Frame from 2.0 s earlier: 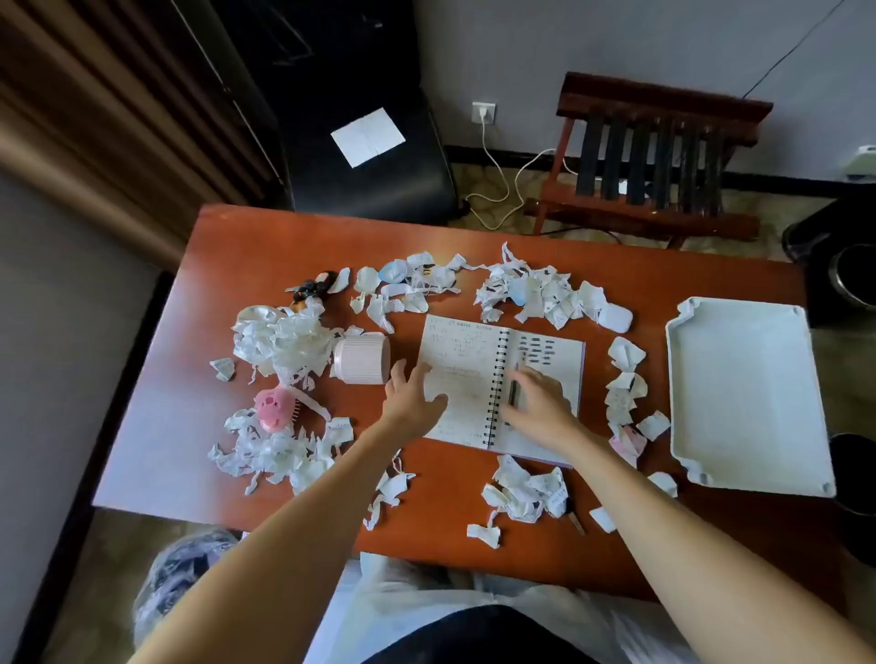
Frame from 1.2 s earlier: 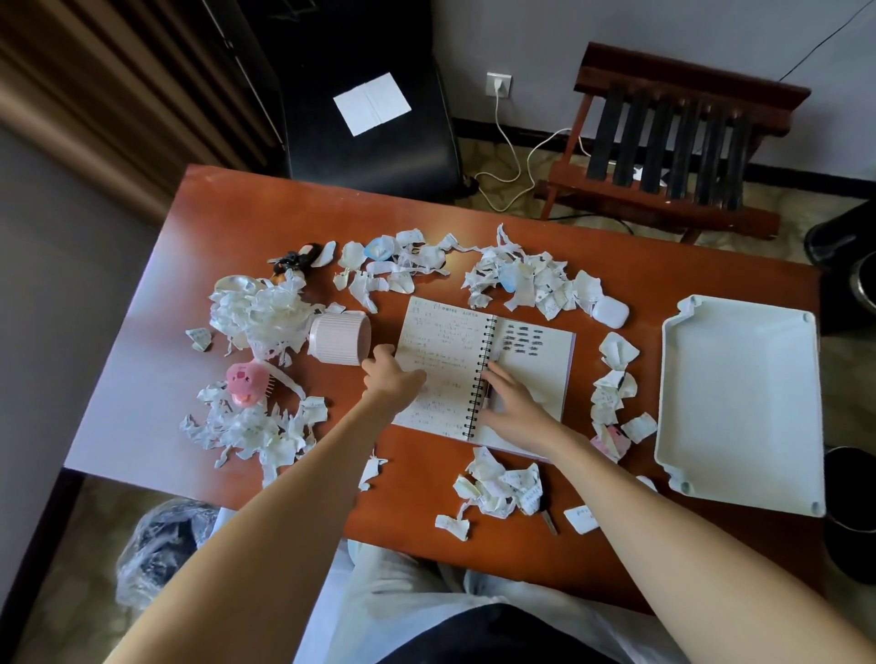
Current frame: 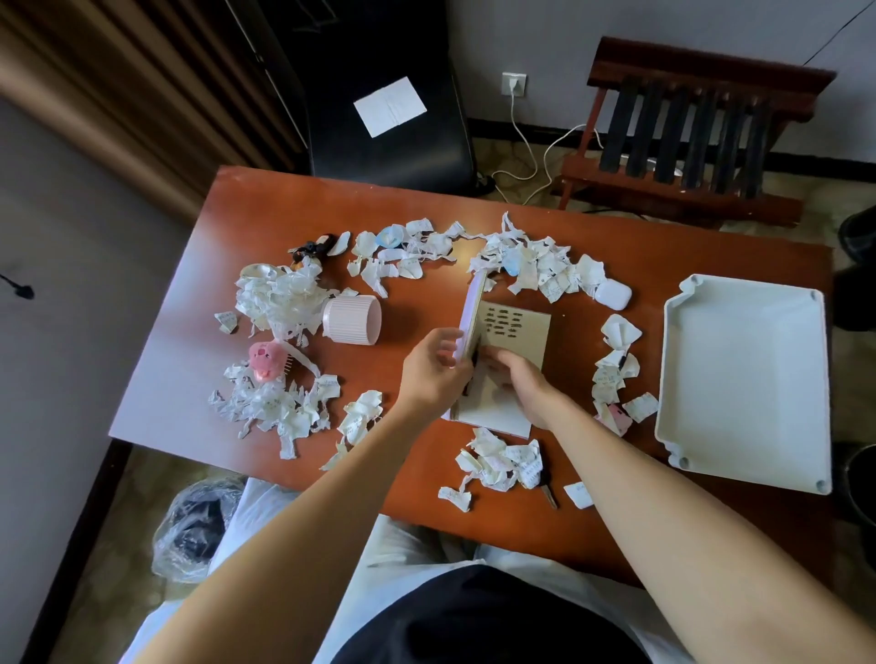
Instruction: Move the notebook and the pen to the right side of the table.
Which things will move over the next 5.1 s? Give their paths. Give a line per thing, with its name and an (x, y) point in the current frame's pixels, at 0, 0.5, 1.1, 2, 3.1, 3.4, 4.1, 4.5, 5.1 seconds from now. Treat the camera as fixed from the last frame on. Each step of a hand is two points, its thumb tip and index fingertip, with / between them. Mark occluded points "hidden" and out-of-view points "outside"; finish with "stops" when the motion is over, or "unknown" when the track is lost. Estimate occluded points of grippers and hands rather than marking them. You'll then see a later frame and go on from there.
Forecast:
spiral notebook: (490, 359) (497, 351) (498, 359) (497, 355) (604, 534) (640, 578) (701, 557) (704, 531) (714, 506)
white plastic tray: (745, 382) (745, 382) (745, 382) (745, 382) (745, 382) (745, 382) (745, 382) (742, 367) (736, 339)
left hand: (468, 358)/(462, 337) (516, 373)/(498, 352) (475, 370)/(454, 350) (470, 358)/(459, 352) (582, 516)/(569, 502) (615, 553)/(603, 537) (692, 566)/(680, 548) (700, 544)/(690, 532) (707, 518)/(698, 503)
right hand: (485, 350)/(470, 357) (543, 330)/(502, 335) (525, 363)/(516, 353) (532, 363)/(532, 346) (662, 562)/(678, 540) (697, 607)/(712, 584) (731, 578)/(771, 555) (735, 552)/(772, 530) (745, 527)/(787, 505)

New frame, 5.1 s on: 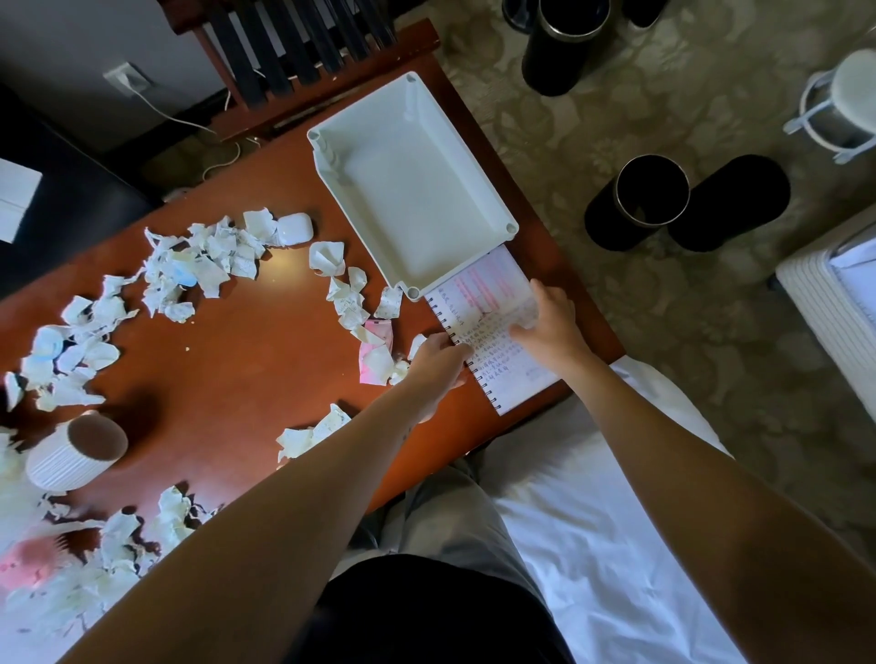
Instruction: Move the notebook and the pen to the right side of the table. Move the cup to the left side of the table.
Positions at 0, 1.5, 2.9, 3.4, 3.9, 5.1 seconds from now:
spiral notebook: (495, 329) (500, 309) (500, 309) (500, 309) hidden hidden
pink ribbed cup: (77, 452) (77, 452) (76, 448) (7, 466) outside outside
white plastic tray: (412, 185) (447, 185) (447, 185) (447, 185) (447, 185) hidden
left hand: (472, 353)/(467, 343) (188, 444)/(180, 417) (18, 503)/(16, 463) outside outside outside
right hand: (512, 330)/(528, 287) (226, 406)/(217, 359) (43, 493)/(18, 440) outside outside outside

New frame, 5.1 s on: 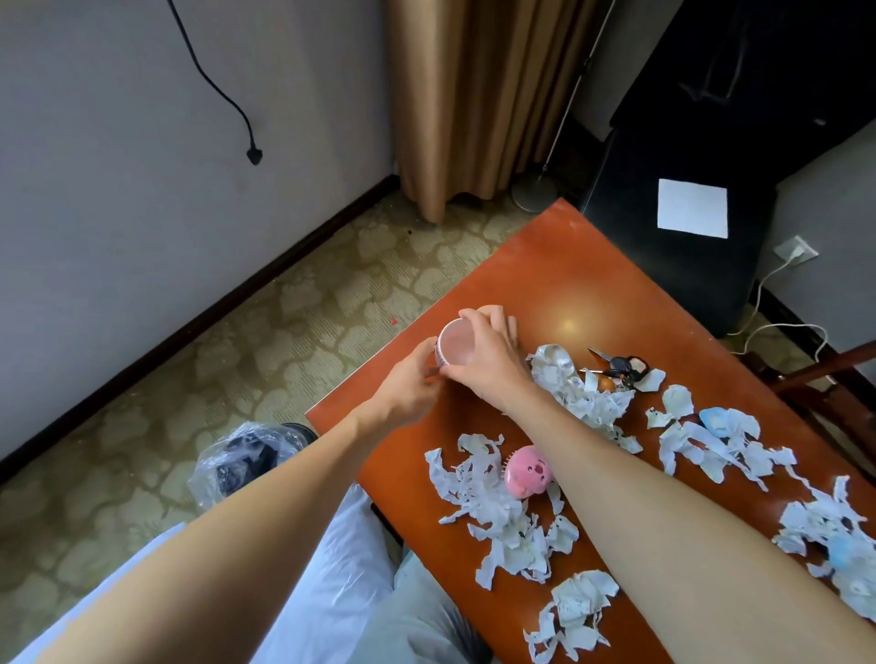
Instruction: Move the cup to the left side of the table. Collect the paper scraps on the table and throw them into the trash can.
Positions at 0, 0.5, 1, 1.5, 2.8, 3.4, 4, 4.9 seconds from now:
small bunch of white paper scraps: (572, 613) (572, 613) (572, 613) (572, 613) (557, 622) (548, 586) (543, 592) (539, 578)
left hand: (432, 388)/(449, 349) (430, 383)/(433, 343) (445, 429)/(439, 379) (498, 526)/(489, 470) (528, 561)/(504, 485) (514, 548)/(500, 490) (510, 550)/(497, 494) (497, 553)/(509, 517)
right hand: (440, 368)/(462, 312) (452, 374)/(467, 318) (511, 424)/(520, 373) (556, 535)/(557, 479) (528, 602)/(556, 537) (529, 547)/(538, 507) (543, 566)/(543, 528) (514, 578)/(550, 539)

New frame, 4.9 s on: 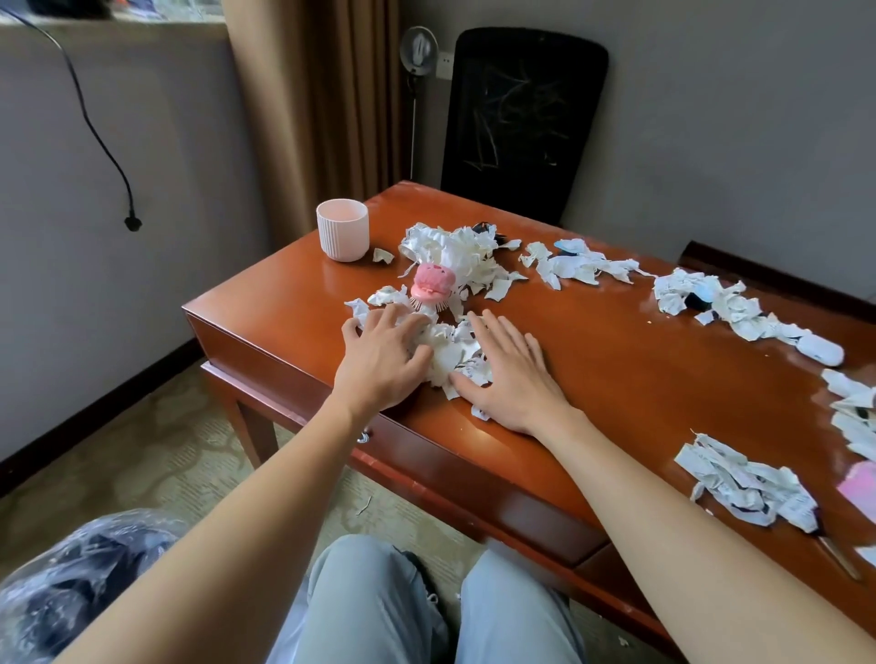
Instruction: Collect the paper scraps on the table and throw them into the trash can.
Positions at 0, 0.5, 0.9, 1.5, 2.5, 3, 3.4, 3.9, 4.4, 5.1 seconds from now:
bunch of white paper scraps: (418, 335) (413, 331) (416, 336) (412, 335) (411, 334) (414, 337) (416, 341) (416, 342) (413, 338) (352, 343)
small bunch of white paper scraps: (482, 376) (483, 359) (487, 348) (482, 358) (487, 356) (486, 357) (490, 357) (495, 354) (494, 345) (431, 348)
left hand: (423, 342)/(428, 323) (427, 341)/(421, 329) (424, 340)/(419, 313) (436, 343)/(422, 322) (451, 353)/(433, 325) (438, 344)/(423, 333) (429, 349)/(422, 340) (422, 353)/(420, 339) (419, 349)/(416, 335) (357, 362)/(350, 344)
right hand: (454, 371)/(470, 311) (470, 354)/(478, 333) (477, 351)/(489, 317) (473, 353)/(474, 337) (475, 352)/(482, 337) (476, 350)/(476, 352) (480, 348)/(484, 349) (483, 343)/(486, 342) (483, 334)/(483, 334) (419, 335)/(420, 336)

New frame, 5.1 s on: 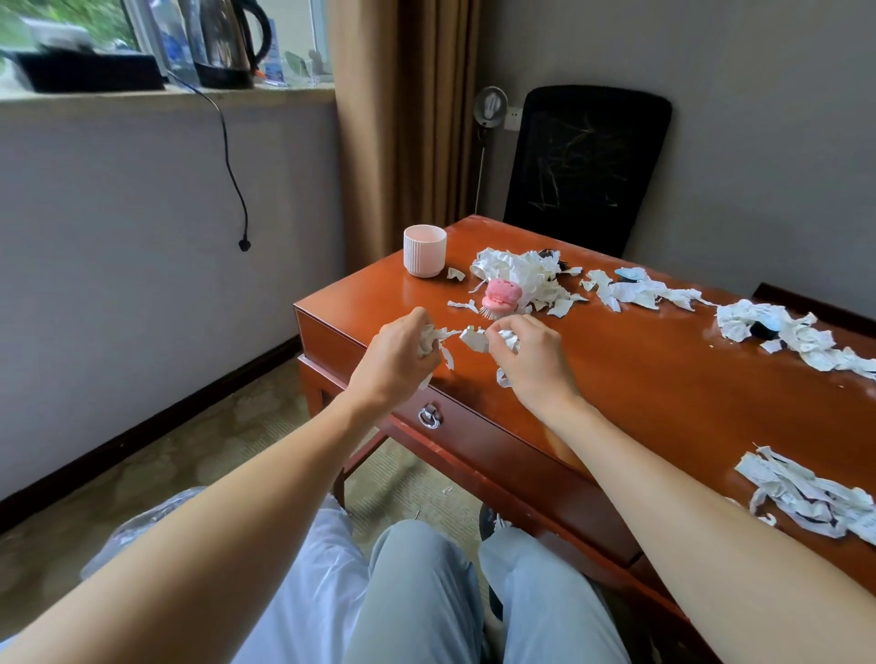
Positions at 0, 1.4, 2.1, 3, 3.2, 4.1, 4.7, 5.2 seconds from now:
bunch of white paper scraps: (430, 340) (45, 470) (44, 509) (94, 526) (100, 528) (140, 540) (140, 540) hidden
small bunch of white paper scraps: (502, 341) (145, 449) (125, 484) (152, 503) (155, 505) (166, 540) (166, 540) hidden
left hand: (438, 349)/(434, 333) (126, 464)/(115, 462) (101, 511)/(93, 514) (139, 532)/(135, 537) (147, 536)/(137, 537) (155, 538)/(138, 527) (152, 541)/(146, 515) (175, 507)/(171, 475)
right hand: (493, 329)/(492, 332) (180, 437)/(183, 445) (155, 477)/(152, 484) (166, 503)/(166, 508) (167, 505)/(167, 509) (179, 510)/(172, 506) (172, 512)/(161, 504) (197, 481)/(187, 465)

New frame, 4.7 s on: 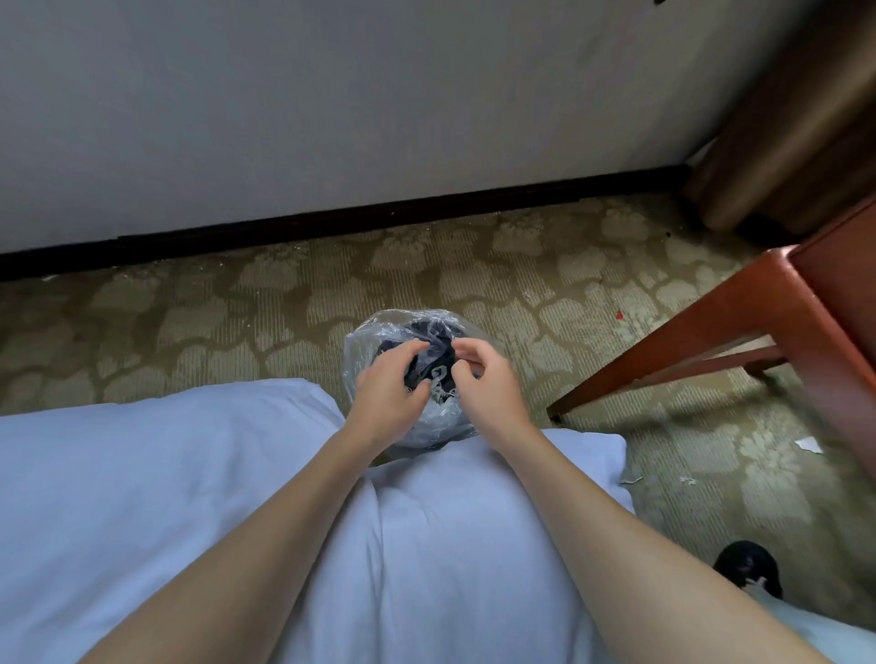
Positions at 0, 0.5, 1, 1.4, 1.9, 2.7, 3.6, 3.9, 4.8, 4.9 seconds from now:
left hand: (429, 382)/(431, 345) (511, 411)/(520, 355) (851, 519)/outside outside unknown
right hand: (462, 367)/(452, 344) (572, 410)/(557, 363) outside unknown

